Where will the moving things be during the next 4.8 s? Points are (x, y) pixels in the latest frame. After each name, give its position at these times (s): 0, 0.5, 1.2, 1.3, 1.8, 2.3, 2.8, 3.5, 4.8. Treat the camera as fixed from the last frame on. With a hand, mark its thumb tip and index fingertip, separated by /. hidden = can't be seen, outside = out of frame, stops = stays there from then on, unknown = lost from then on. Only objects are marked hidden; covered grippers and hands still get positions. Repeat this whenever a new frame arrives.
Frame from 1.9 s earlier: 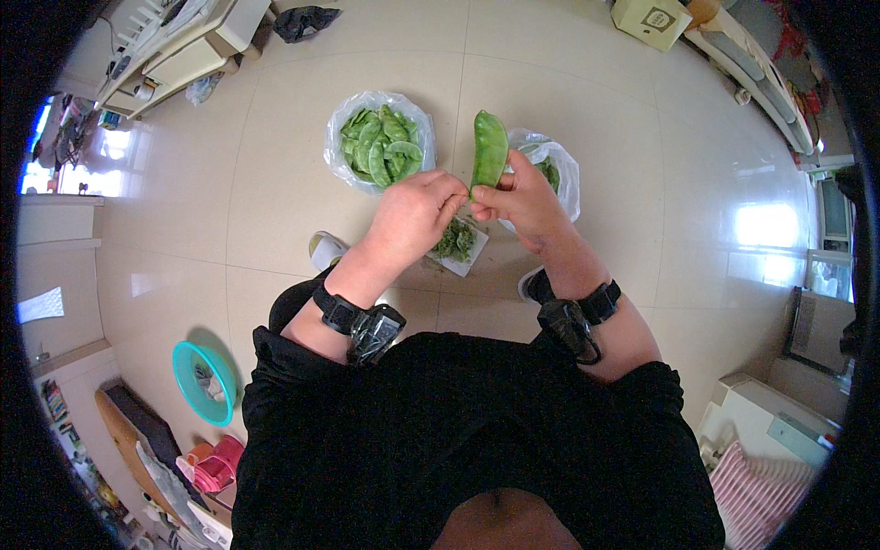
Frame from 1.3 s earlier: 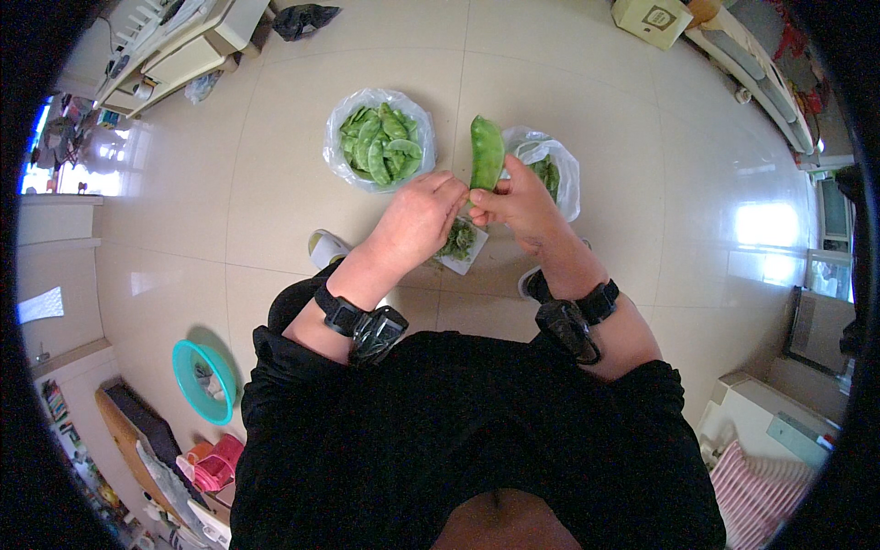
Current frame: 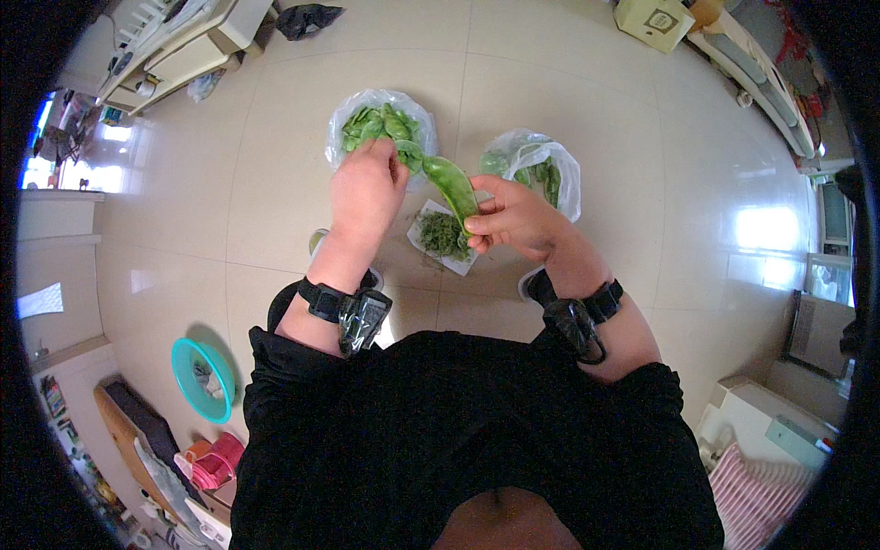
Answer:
flat green bean pod: (455, 190) (457, 201) (465, 178) (467, 177) (466, 174) (473, 206) (377, 146) stops
left hand: (395, 164)/(389, 161) (354, 158)/(346, 157) (399, 194)/(389, 198) (406, 201)/(396, 204) (430, 206)/(420, 206) (413, 244)/(399, 237) (403, 229)/(399, 227) (397, 220)/(390, 223) (382, 224)/(379, 217)
right hand: (466, 223)/(455, 195) (475, 237)/(454, 203) (490, 204)/(454, 178) (490, 202)/(453, 176) (487, 196)/(456, 172) (480, 216)/(473, 193) (475, 228)/(466, 214) (573, 206)/(573, 209) (511, 208)/(513, 204)

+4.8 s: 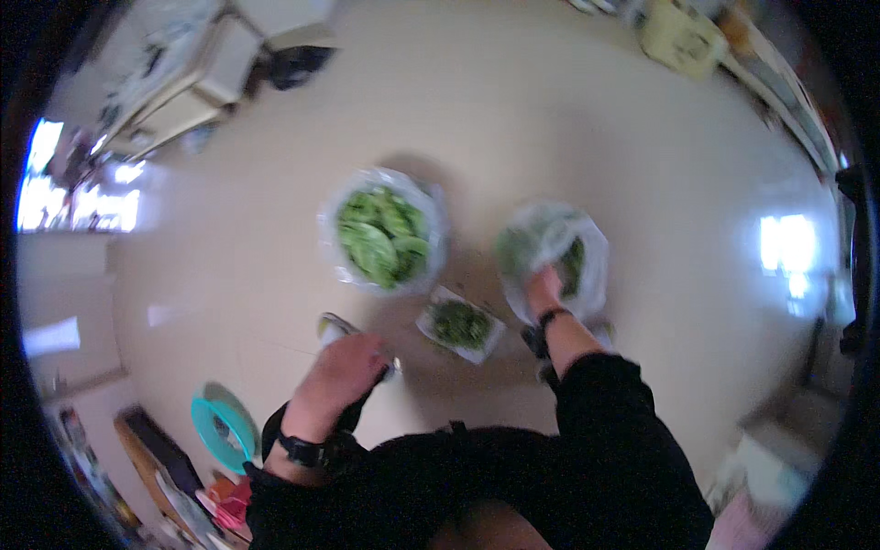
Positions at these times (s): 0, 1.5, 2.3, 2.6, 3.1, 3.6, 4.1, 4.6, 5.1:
flat green bean pod: hidden hidden (513, 433) (459, 415) (471, 419) (488, 407) (487, 392) stops
flat green bean pod: hidden (595, 257) (540, 459) (552, 398) (519, 359) (470, 361) (464, 340) (462, 337) (461, 332)
left hand: (383, 356)/(380, 343) (396, 363)/(393, 348) (464, 417)/(470, 415) (410, 386)/(413, 401) (410, 382)/(403, 398) (442, 376)/(436, 393) (437, 362)/(441, 372) stops
right hand: (530, 279)/(533, 273) (593, 262)/(594, 258) (532, 461)/(529, 441) (544, 411)/(541, 391) (513, 365)/(502, 354) (470, 371)/(463, 370) (457, 364)/(467, 361) (453, 363)/(469, 358) (454, 359)/(469, 353)

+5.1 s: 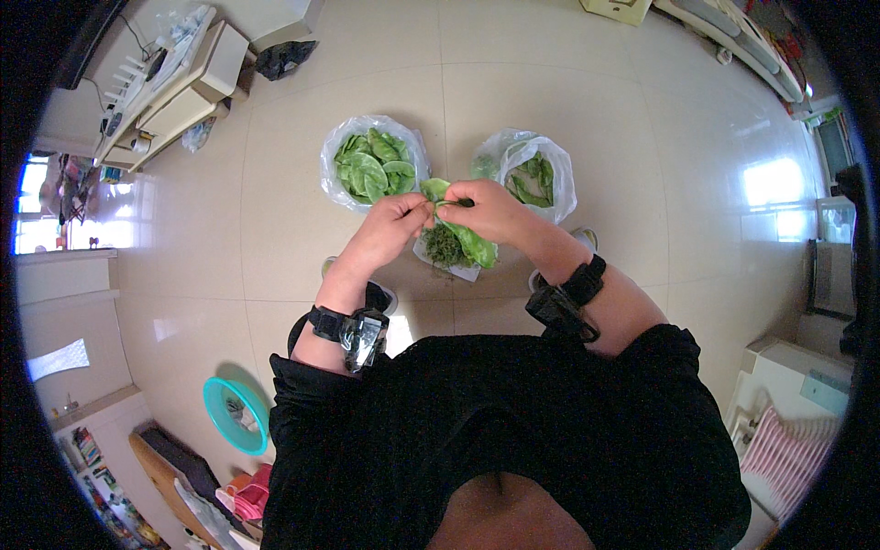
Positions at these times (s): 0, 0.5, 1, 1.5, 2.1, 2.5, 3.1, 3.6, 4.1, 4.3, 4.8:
left hand: (428, 209)/(429, 225) (428, 213)/(429, 227) (429, 211)/(429, 226) (426, 198)/(428, 226) (423, 193)/(426, 223) (426, 212)/(427, 223) (428, 218)/(431, 223) stops

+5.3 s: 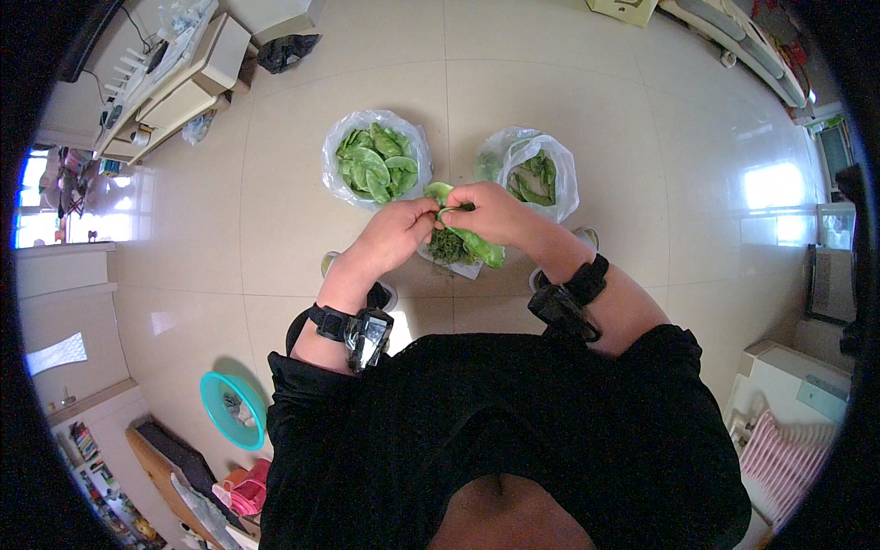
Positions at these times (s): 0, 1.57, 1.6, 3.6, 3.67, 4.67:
flat green bean pod: (476, 242) (451, 224) (449, 224) (474, 201) (477, 202) (486, 192)
flat green bean pod: hidden (455, 158) (449, 162) (458, 174) (460, 172) (492, 137)
left hand: (430, 219)/(437, 223) (421, 201)/(423, 221) (421, 200)/(422, 220) (457, 209)/(446, 214) (456, 208)/(448, 212) (440, 217)/(430, 227)

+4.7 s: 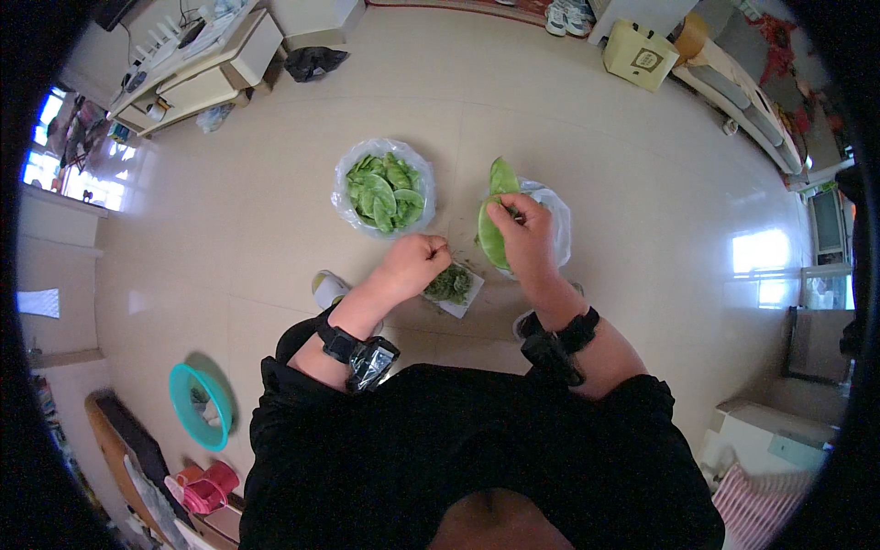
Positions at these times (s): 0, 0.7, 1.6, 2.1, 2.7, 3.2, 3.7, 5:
flat green bean pod: (491, 236) (504, 216) (469, 221) (461, 233) (459, 231) (461, 231) (477, 233) (496, 214)
flat green bean pod: (505, 186) (533, 174) (497, 169) (466, 205) (464, 204) (465, 203) (487, 187) (510, 183)
left hand: (445, 253)/(434, 261) (444, 281)/(431, 282) (441, 241)/(433, 239) (441, 237)/(435, 242) (442, 231)/(439, 250) (440, 236)/(436, 247) (438, 229)/(431, 247) (441, 262)/(434, 264)
right hand: (491, 207)/(494, 205) (522, 185)/(519, 183) (480, 222)/(485, 185) (464, 241)/(465, 228) (464, 240)/(466, 228) (464, 240)/(467, 229) (473, 222)/(478, 210) (520, 187)/(514, 186)

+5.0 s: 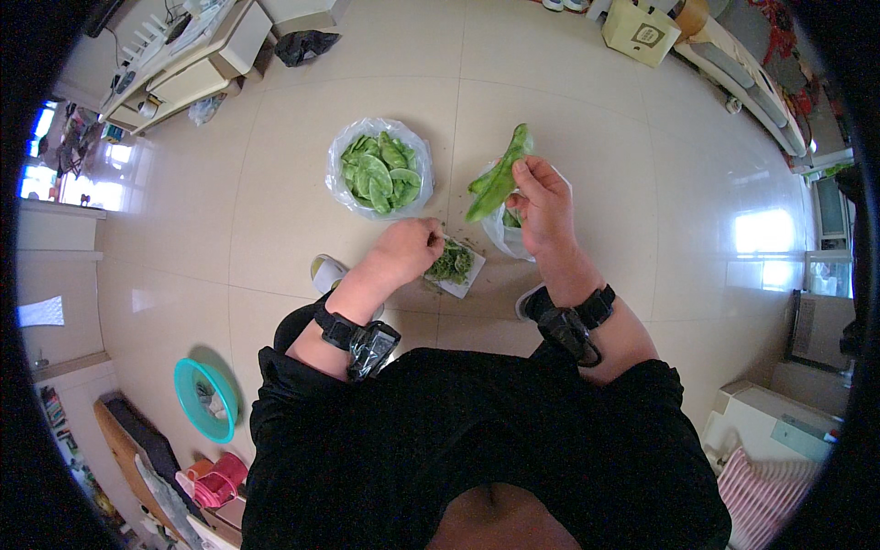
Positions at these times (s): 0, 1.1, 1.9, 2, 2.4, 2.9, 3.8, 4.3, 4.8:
flat green bean pod: (494, 191) (485, 204) (476, 200) (475, 202) (499, 228) (479, 211) (473, 213) stops
flat green bean pod: (507, 159) (484, 171) (487, 163) (488, 165) (529, 204) (503, 179) (482, 178) stops
left hand: (438, 243)/(432, 245) (444, 211)/(440, 214) (459, 233)/(446, 227) (456, 231)/(444, 226) (463, 239)/(455, 233) (445, 220)/(436, 210) (459, 223)/(456, 216) (451, 224)/(455, 213) (452, 222)/(457, 211)
right hand: (518, 163)/(512, 162) (505, 169)/(490, 171) (496, 177)/(483, 174) (497, 179)/(484, 175) (521, 221)/(516, 214) (484, 219)/(479, 206) (476, 219)/(467, 201) (466, 224)/(464, 209) (465, 226)/(466, 211)

